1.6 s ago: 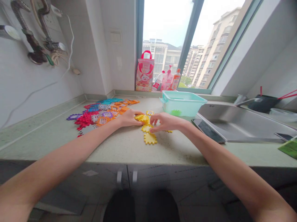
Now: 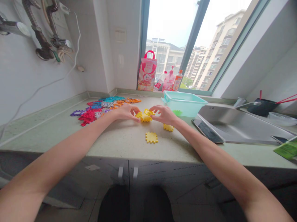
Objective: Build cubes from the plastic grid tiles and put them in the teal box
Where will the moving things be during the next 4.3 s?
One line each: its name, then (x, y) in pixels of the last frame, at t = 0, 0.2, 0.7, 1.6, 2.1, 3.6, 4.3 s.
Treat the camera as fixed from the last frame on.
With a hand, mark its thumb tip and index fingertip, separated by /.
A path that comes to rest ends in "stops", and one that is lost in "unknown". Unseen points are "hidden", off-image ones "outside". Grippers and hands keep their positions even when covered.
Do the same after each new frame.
yellow grid tile: (151, 138) (151, 138) (151, 138) (151, 138) (151, 138) (151, 137) (144, 107)
yellow grid tile: (168, 128) (168, 128) (168, 128) (168, 128) (164, 121) (150, 102) hidden
left hand: (140, 121)/(140, 114) (140, 113)/(137, 108) (150, 116)/(146, 111) (147, 123)/(145, 116) (147, 122)/(145, 116) (153, 144)/(156, 136) (145, 110)/(146, 106)
right hand: (151, 116)/(149, 113) (151, 117)/(148, 114) (169, 130)/(172, 123) (149, 115)/(149, 112) (168, 127)/(165, 122) (152, 108)/(151, 105) (155, 104)/(152, 106)

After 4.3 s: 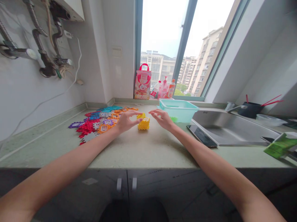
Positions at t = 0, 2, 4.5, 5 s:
left hand: (142, 119)/(143, 115) (133, 111)/(138, 114) (136, 113)/(139, 117) (136, 113)/(139, 117)

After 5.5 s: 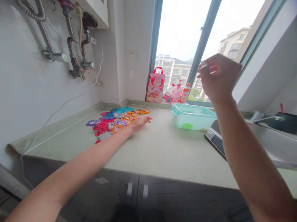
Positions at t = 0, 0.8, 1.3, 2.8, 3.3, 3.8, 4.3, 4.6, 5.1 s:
left hand: (150, 117)/(153, 120) (141, 123)/(137, 121) (137, 126)/(126, 128) (114, 129)/(117, 125) (119, 131)/(120, 126) (137, 125)/(133, 125) (132, 122)/(135, 121) (130, 115)/(136, 114) (135, 121)/(140, 119)

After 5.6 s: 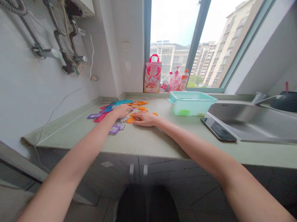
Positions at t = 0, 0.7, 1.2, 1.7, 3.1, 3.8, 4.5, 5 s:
left hand: (129, 111)/(133, 110) (125, 108)/(126, 106) (130, 107)/(132, 105) (134, 111)/(140, 107) (134, 104)/(135, 99) (136, 101)/(135, 101) (141, 106)/(142, 103) (126, 108)/(127, 107)
right hand: (132, 124)/(132, 119) (144, 114)/(145, 115) (151, 112)/(151, 111) (152, 112)/(151, 111) (154, 111)/(154, 111) (154, 110)/(153, 111) (156, 109)/(155, 110) (155, 112)/(152, 112)

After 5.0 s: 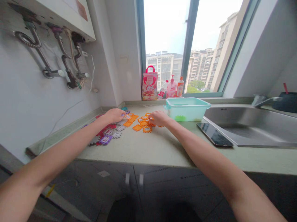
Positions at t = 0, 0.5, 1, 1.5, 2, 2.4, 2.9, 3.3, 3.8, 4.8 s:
orange frame tile: hidden hidden hidden hidden (131, 115) (133, 117) (135, 121) (136, 120) (139, 122) hidden
left hand: (124, 117)/(126, 115) (116, 128)/(118, 125) (133, 118)/(135, 117) (140, 121)/(137, 115) (125, 119)/(131, 113) (132, 120)/(135, 119) (137, 123)/(137, 120) (135, 123)/(137, 118) (139, 127)/(142, 123) (135, 127)/(138, 121)
right hand: (151, 120)/(149, 120) (151, 116)/(148, 115) (154, 120)/(151, 119) (152, 123)/(152, 117) (151, 125)/(153, 119) (153, 125)/(153, 120) (156, 122)/(156, 124) (157, 122)/(155, 123) (158, 126)/(154, 125) (148, 127)/(145, 124)

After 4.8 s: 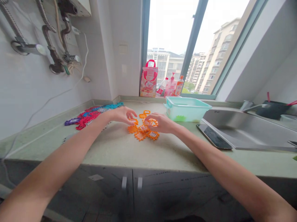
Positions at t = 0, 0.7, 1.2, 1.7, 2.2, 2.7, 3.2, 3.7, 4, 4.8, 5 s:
stack of orange tiles: (134, 128) (135, 127) (140, 130) (141, 128) stops
left hand: (134, 125)/(137, 118) (133, 132)/(129, 128) (141, 138)/(136, 131) (142, 135)/(139, 129) (129, 118)/(133, 119) (138, 119)/(142, 116) (139, 118)/(139, 118) (142, 121)/(145, 110) (143, 123)/(146, 114) (138, 112)/(138, 119) (138, 112)/(139, 119)
right hand: (149, 126)/(146, 122) (147, 130)/(145, 127) (150, 131)/(148, 128) (152, 126)/(150, 122) (142, 127)/(140, 123) (156, 119)/(154, 117) (156, 121)/(157, 120) (159, 116)/(158, 112) (159, 115)/(156, 111) (144, 124)/(139, 123) (144, 125)/(140, 123)

